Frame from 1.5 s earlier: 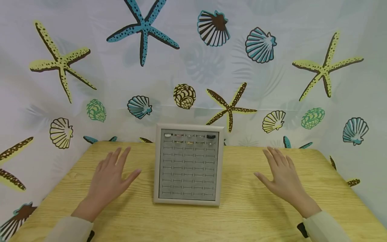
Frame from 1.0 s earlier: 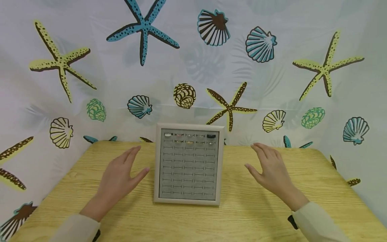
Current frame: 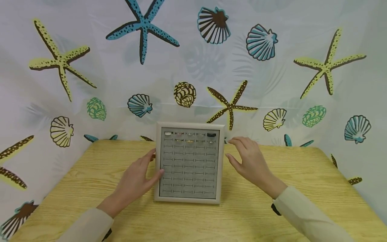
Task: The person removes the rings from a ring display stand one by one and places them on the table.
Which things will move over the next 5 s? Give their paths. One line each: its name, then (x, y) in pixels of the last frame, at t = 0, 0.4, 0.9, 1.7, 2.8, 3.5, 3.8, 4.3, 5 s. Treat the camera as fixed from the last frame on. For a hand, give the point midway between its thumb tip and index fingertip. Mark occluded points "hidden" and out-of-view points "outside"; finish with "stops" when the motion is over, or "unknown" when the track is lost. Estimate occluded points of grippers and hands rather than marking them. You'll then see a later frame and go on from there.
thin silver ring: (211, 142) (211, 142) (211, 142) (211, 141) (211, 142) (223, 145) (232, 152) (238, 168) (238, 182)
right hand: (214, 146) (207, 144) (200, 141) (199, 140) (199, 140) (211, 143) (219, 149) (225, 164) (224, 177)

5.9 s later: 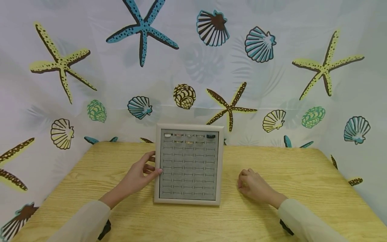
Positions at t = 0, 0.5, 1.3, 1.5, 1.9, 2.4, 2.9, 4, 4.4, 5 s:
right hand: (225, 183) (223, 173) (220, 147) (217, 141) (210, 135) (202, 136) (199, 136) (200, 135) (201, 136) (206, 137)

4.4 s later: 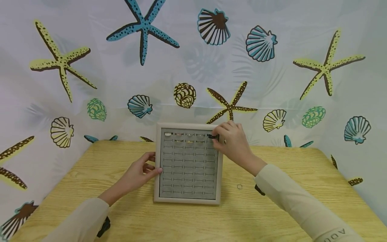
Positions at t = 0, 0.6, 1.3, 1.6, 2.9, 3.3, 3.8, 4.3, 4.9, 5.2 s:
wide black ring: (212, 136) (218, 137) (237, 152) (240, 163) (244, 180) stops
right hand: (202, 135) (206, 136) (223, 150) (226, 160) (230, 176) (229, 171) (226, 156) (220, 146) (204, 141) (196, 141)

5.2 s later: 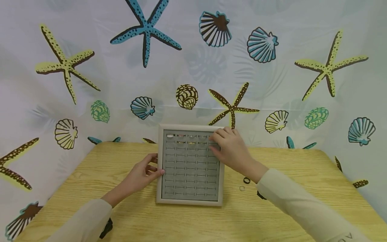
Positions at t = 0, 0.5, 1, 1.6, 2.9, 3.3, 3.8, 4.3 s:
thin metal ring: (202, 143) (202, 143) (201, 143) (202, 144) (219, 148) (237, 157) (251, 173) (254, 187)
right hand: (198, 142) (192, 142) (192, 141) (193, 142) (208, 146) (225, 155) (237, 169) (239, 183)

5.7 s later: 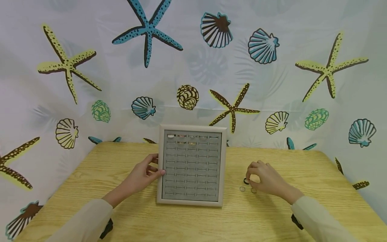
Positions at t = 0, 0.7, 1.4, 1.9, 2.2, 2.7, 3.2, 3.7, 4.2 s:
thin metal ring: (203, 137) (203, 137) (203, 137) (203, 137) (202, 137) (202, 137) (203, 137) (205, 137) (216, 137)
right hand: (232, 175) (218, 155) (201, 141) (194, 137) (193, 136) (193, 136) (193, 136) (195, 136) (205, 136)

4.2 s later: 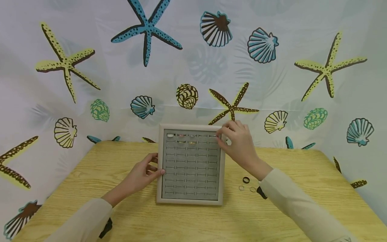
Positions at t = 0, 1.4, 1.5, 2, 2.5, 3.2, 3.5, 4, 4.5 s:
thin metal ring: (216, 136) (240, 172) (239, 173) (238, 179) stops
right hand: (205, 135) (226, 167) (226, 169) (224, 175) (223, 176) (224, 165) (223, 157) (219, 147) (206, 145)

